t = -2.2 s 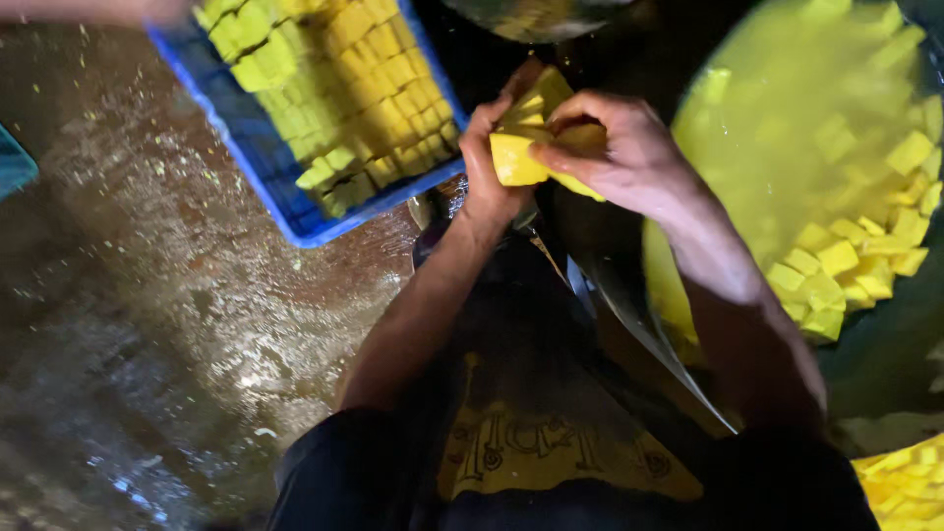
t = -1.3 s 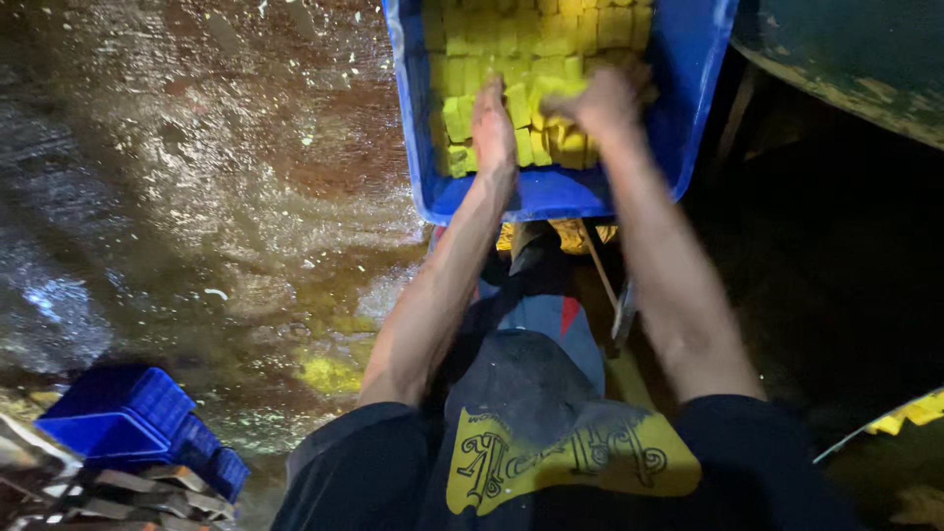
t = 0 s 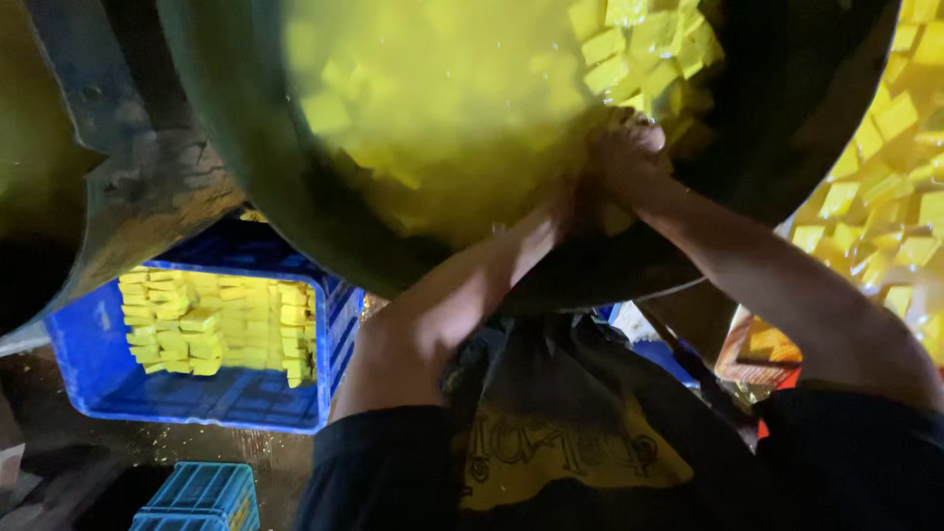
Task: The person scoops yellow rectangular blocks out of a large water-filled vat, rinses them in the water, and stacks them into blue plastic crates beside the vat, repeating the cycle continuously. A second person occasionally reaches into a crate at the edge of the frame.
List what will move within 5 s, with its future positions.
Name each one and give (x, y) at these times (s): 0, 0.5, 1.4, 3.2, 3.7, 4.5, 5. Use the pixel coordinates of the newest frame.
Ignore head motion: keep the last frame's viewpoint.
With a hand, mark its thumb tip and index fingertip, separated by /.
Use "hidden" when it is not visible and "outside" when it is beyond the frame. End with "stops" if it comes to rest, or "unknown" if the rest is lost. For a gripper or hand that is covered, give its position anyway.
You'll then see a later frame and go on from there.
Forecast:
stack of yellow blocks: hidden hidden (494, 7) (321, 70) (187, 298) (287, 305) (294, 287)
left hand: (573, 218)/(581, 202) (544, 102)/(543, 103) outside (241, 72)/(271, 48) (156, 330)/(137, 278) (263, 303)/(274, 269) (272, 287)/(278, 268)
right hand: (590, 171)/(589, 152) (602, 23)/(591, 7) outside (573, 92)/(569, 75) (366, 258)/(339, 230) (264, 335)/(265, 312) (262, 299)/(246, 275)

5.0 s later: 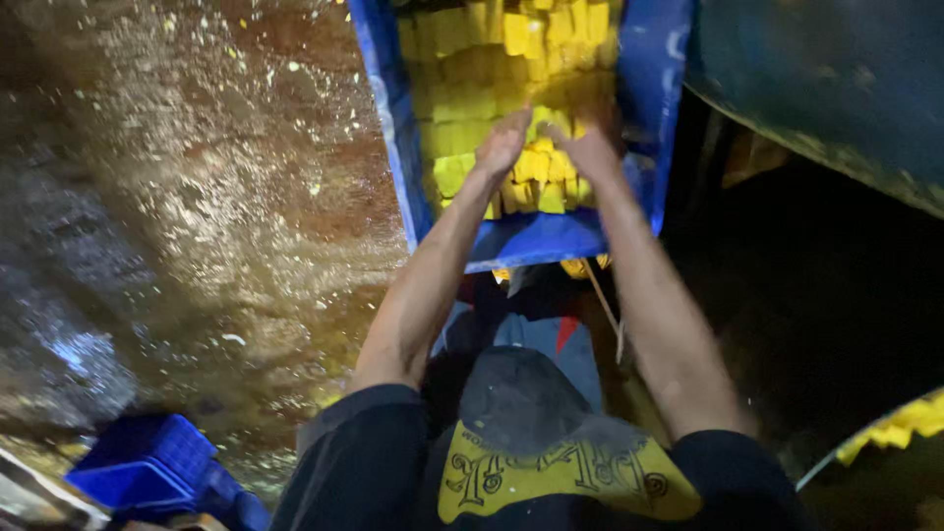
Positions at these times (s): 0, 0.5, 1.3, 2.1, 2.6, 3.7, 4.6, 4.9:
stack of yellow blocks: hidden hidden hidden (908, 323) (886, 361) outside (722, 290) (589, 246)
left hand: (533, 102)/(539, 88) (792, 256)/(795, 212) (771, 371)/(789, 374) (897, 340)/(928, 322) (930, 329)/(924, 339) outside (689, 238)/(725, 211) (568, 181)/(609, 173)
right hand: (539, 113)/(565, 78) (721, 414)/(759, 376) (763, 372)/(774, 370) (895, 351)/(897, 347) (917, 361)/(931, 358) (810, 336)/(809, 336) (748, 337)/(779, 310) (589, 276)/(584, 208)

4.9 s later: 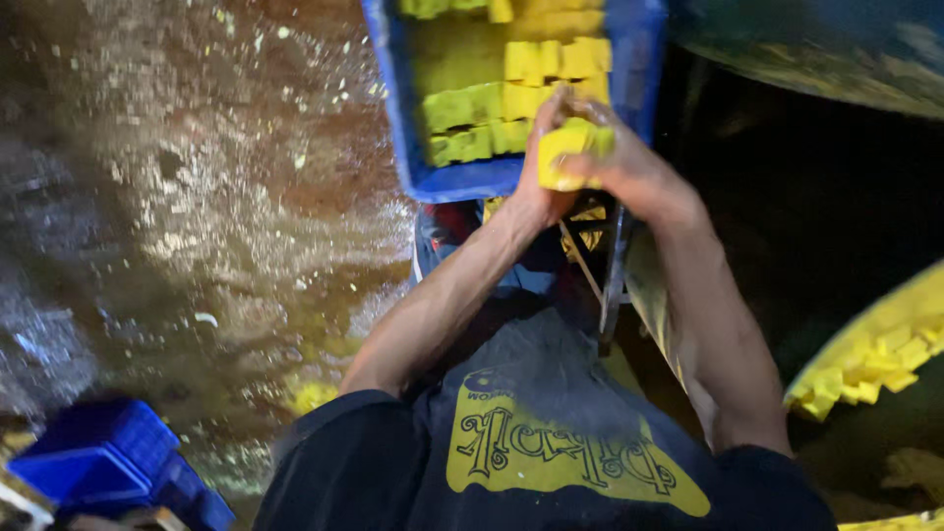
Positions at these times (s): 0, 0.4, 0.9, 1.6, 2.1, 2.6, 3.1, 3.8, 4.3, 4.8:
stack of yellow blocks: (571, 153) (461, 48) hidden hidden hidden hidden hidden hidden hidden hidden
stack of yellow blocks: hidden hidden hidden hidden hidden hidden (828, 270) (858, 307) (941, 278) outside
left hand: (551, 93)/(591, 91) (492, 122)/(486, 97) (463, 140)/(441, 101) (749, 336)/(767, 337) (745, 332)/(762, 332) (783, 301)/(809, 293) (866, 253)/(853, 252) (894, 274)/(914, 291) outside outside
right hand: (571, 164)/(567, 102) (441, 51)/(464, 39) (532, 103)/(531, 72) (736, 365)/(753, 364) (749, 359)/(754, 339) (884, 291)/(886, 286) (832, 300)/(841, 301) (904, 320)/(902, 309) (791, 321)/(811, 322) (858, 294)/(861, 297)

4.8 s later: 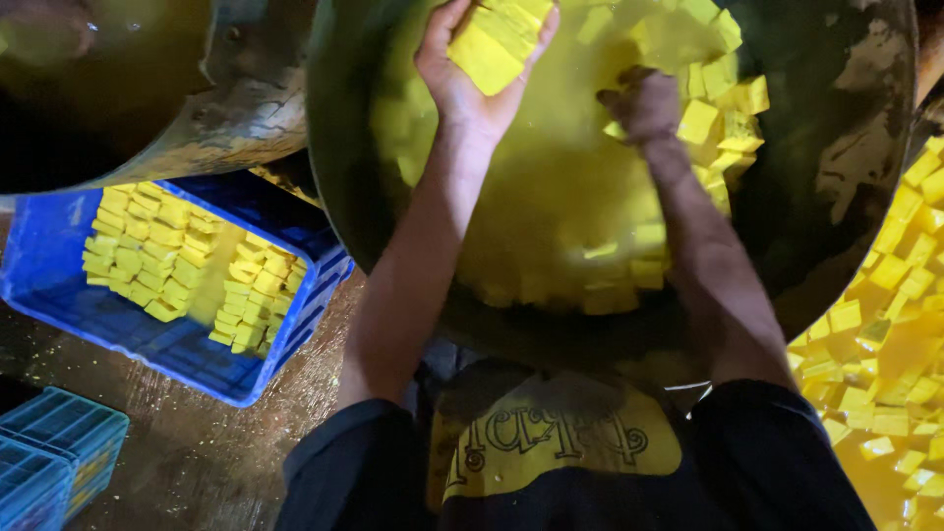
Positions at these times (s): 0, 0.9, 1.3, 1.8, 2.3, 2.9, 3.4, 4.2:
stack of yellow blocks: (499, 40) (288, 225) (261, 281) (202, 291) hidden hidden hidden hidden
left hand: outside (251, 216)/(258, 172) (261, 269)/(268, 230) (269, 284)/(257, 276) (254, 294)/(235, 291) (527, 219)/(539, 188) (532, 214)/(536, 206) (588, 125)/(585, 95)
right hand: (589, 86)/(603, 81) (328, 250)/(317, 223) (244, 296)/(194, 245) (188, 300)/(203, 286) (209, 276)/(215, 261) (594, 239)/(613, 207) (544, 254)/(550, 224) (590, 66)/(581, 55)

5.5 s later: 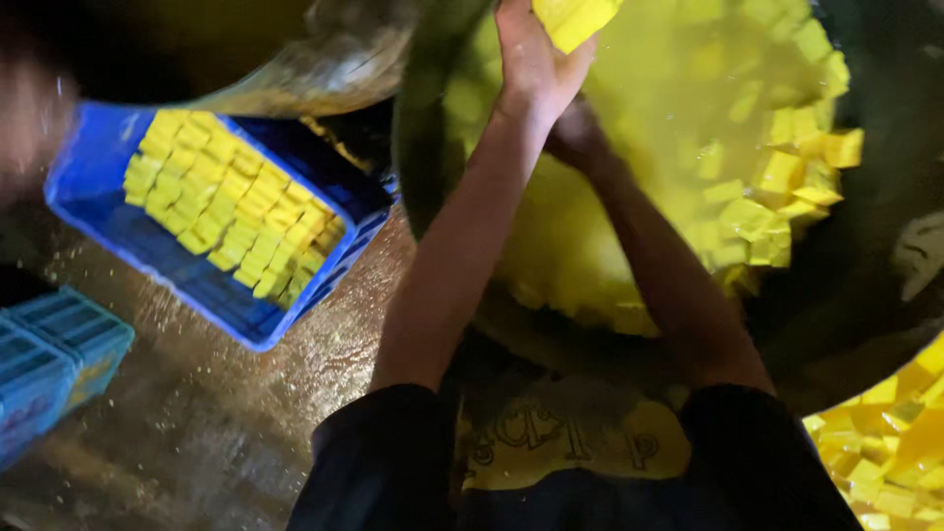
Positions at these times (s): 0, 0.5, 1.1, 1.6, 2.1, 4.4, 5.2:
stack of yellow blocks: (575, 18) (444, 90) (275, 183) (299, 251) (319, 234) hidden hidden
stack of yellow blocks: hidden hidden hidden hidden hidden (621, 114) (635, 93)
right hand: (531, 81)/(537, 77) (469, 145)/(481, 140) (468, 208)/(449, 160) (257, 278)/(235, 236) (303, 257)/(315, 214) (708, 13)/outside (680, 57)/(682, 44)

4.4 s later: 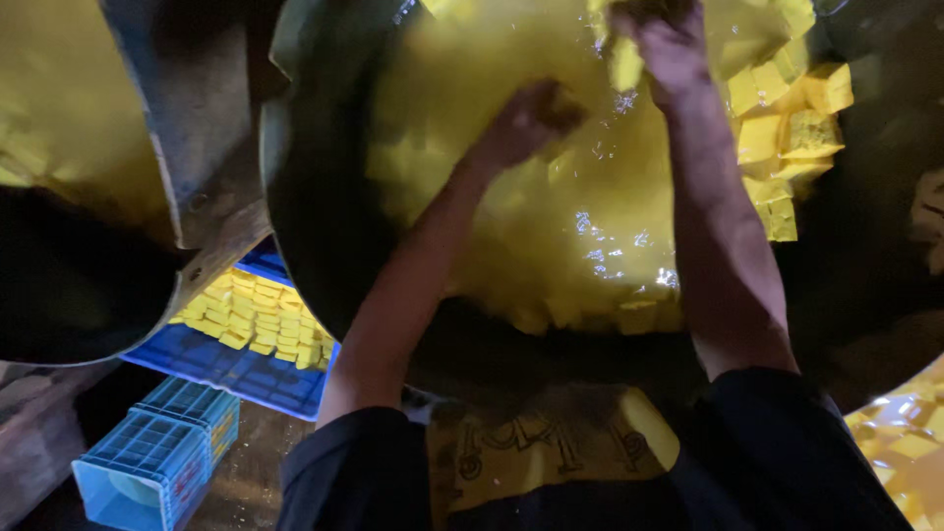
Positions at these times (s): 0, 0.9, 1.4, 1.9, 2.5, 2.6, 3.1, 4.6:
stack of yellow blocks: (561, 112) (558, 101) (464, 69) (385, 182) (303, 311) (320, 330) (332, 359) hidden
left hand: (586, 112)/(571, 90) (525, 63)/(557, 51) (400, 45)/(449, 16) (313, 187)/(336, 139) (274, 323)/(273, 286) (293, 319)/(296, 285) (304, 346)/(314, 320) (576, 262)/(585, 248)
right hand: (601, 3)/outside (590, 55)/(590, 36) (679, 1)/outside (597, 123)/(595, 95) (352, 345)/(338, 315) (326, 360)/(311, 329) (311, 383)/(308, 343) (608, 237)/(622, 210)

